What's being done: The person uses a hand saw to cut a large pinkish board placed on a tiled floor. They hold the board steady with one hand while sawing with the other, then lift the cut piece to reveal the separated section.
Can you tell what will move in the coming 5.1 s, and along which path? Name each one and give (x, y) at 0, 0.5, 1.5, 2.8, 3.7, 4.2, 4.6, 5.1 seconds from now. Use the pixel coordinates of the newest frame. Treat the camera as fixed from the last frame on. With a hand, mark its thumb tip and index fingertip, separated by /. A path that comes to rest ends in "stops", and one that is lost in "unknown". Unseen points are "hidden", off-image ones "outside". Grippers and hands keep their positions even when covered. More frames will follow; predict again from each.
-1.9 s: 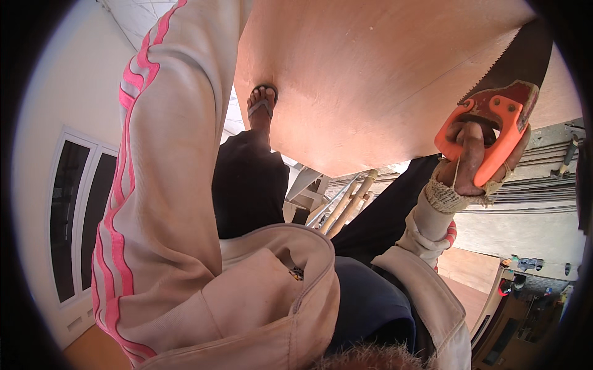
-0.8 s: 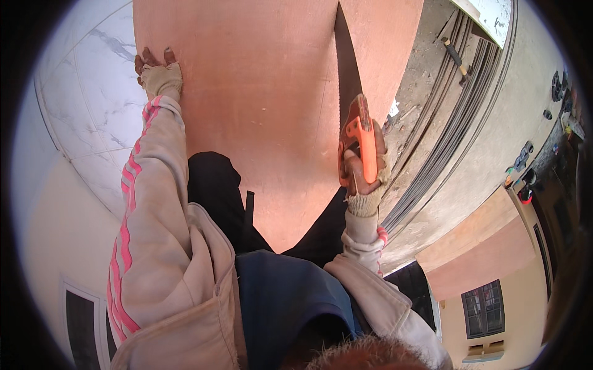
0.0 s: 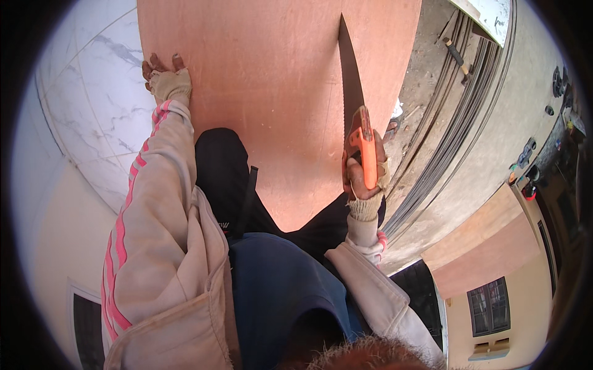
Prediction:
hand saw with orange handle: (357, 109) (357, 120) (351, 137) (353, 126) (353, 109) (354, 117) (348, 155) (349, 161)
right hand: (351, 167)/(367, 134) (350, 173)/(368, 144) (344, 187)/(361, 160) (345, 177)/(360, 151) (344, 163)/(361, 137) (344, 169)/(361, 143) (339, 206)/(359, 178) (338, 205)/(357, 183)

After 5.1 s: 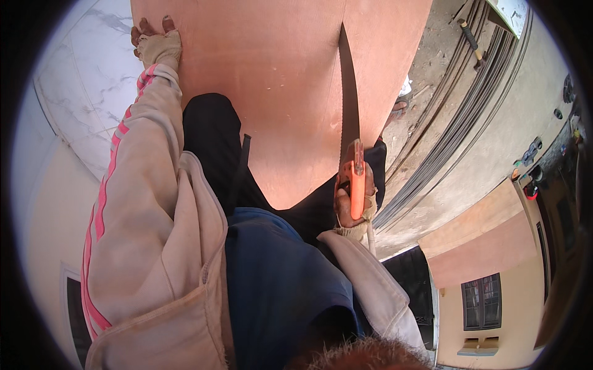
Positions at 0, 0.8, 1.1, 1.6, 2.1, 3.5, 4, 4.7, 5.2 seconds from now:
hand saw with orange handle: (352, 131) (345, 111) (350, 116) (348, 123) (344, 125) (342, 112) (341, 114) (345, 126) (343, 114)
left hand: (168, 18)/(141, 22) (165, 21)/(138, 23) (166, 19)/(140, 21) (167, 20)/(139, 23) (163, 20)/(136, 22) (166, 8)/(143, 2) (166, 31)/(145, 26) (184, 59)/(163, 52) (183, 59)/(162, 52)
right hand: (339, 180)/(360, 155) (333, 167)/(356, 140) (340, 169)/(357, 143) (335, 177)/(356, 150) (334, 179)/(354, 152) (339, 157)/(355, 129) (328, 151)/(348, 124) (338, 172)/(354, 145) (334, 165)/(348, 139)

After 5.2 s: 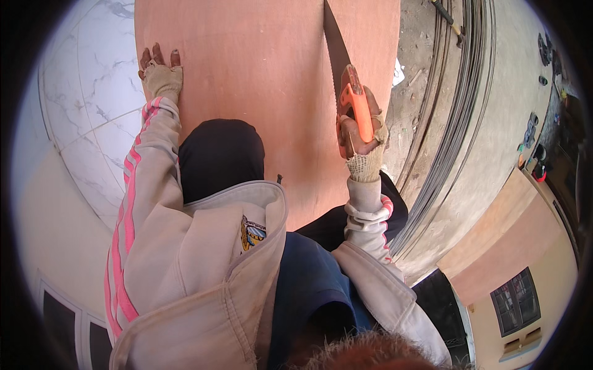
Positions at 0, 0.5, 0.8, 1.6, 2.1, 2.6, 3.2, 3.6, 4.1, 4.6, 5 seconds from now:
hand saw with orange handle: (346, 72) (347, 68) (345, 111) (344, 112) (345, 108) (342, 112) (349, 153) (343, 120) (344, 122) (347, 127) (344, 99)
right hand: (346, 137)/(357, 104) (347, 116)/(355, 92) (345, 162)/(361, 129) (347, 165)/(356, 137) (346, 166)/(360, 134) (342, 170)/(355, 138) (348, 204)/(361, 172) (346, 172)/(357, 143) (346, 175)/(357, 144) (346, 174)/(360, 147) (344, 146)/(353, 119)

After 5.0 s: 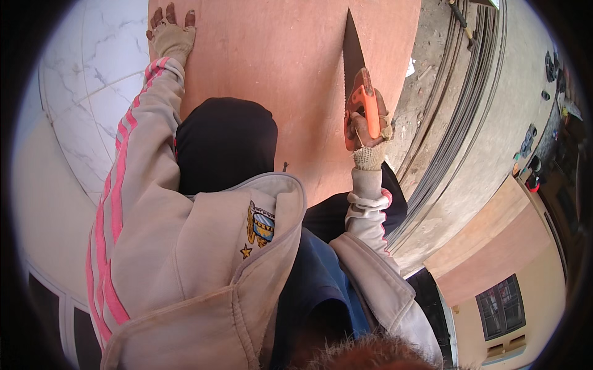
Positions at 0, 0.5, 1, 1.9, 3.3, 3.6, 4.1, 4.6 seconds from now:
hand saw with orange handle: (359, 76) (358, 79) (359, 82) (353, 96) (350, 136) (350, 149) (347, 148) (345, 106)
right hand: (355, 123)/(366, 97) (353, 124)/(364, 100) (355, 127)/(366, 102) (351, 147)/(365, 121) (343, 183)/(363, 154) (342, 201)/(359, 173) (344, 191)/(358, 166) (339, 145)/(354, 121)

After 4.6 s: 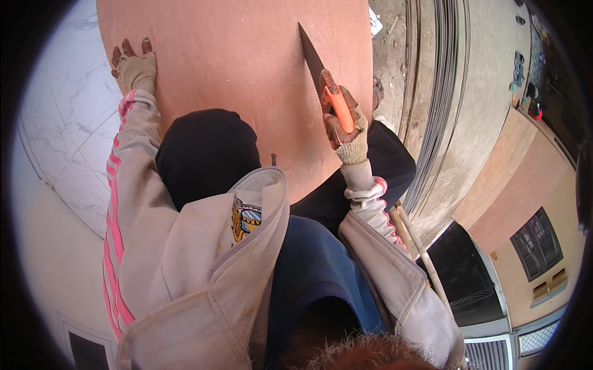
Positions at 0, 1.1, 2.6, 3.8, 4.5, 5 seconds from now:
hand saw with orange handle: (323, 78) (325, 81) (313, 79) (327, 92) (345, 154) (345, 155)
right hand: (329, 118)/(337, 90) (324, 119)/(333, 93) (319, 112)/(320, 88) (333, 134)/(338, 111) (351, 209)/(359, 177) (353, 210)/(365, 177)

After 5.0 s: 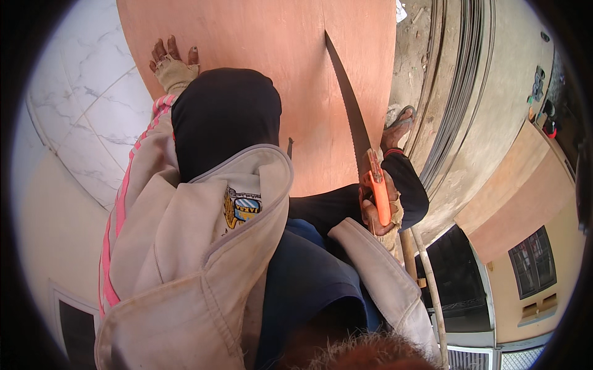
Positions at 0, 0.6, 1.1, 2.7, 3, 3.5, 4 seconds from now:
hand saw with orange handle: (363, 142) (356, 125) (356, 126) (349, 101) (354, 98) (352, 108) (353, 97)
left hand: (196, 46)/(174, 33) (193, 48)/(172, 36) (192, 49)/(170, 38) (195, 42)/(173, 31) (198, 43)/(176, 29) (182, 64)/(156, 53) (211, 76)/(168, 74)
right hand: (365, 202)/(382, 168) (359, 177)/(374, 148) (356, 177)/(370, 146) (354, 137)/(361, 110) (356, 133)/(364, 106) (351, 148)/(361, 106) (348, 134)/(353, 103)

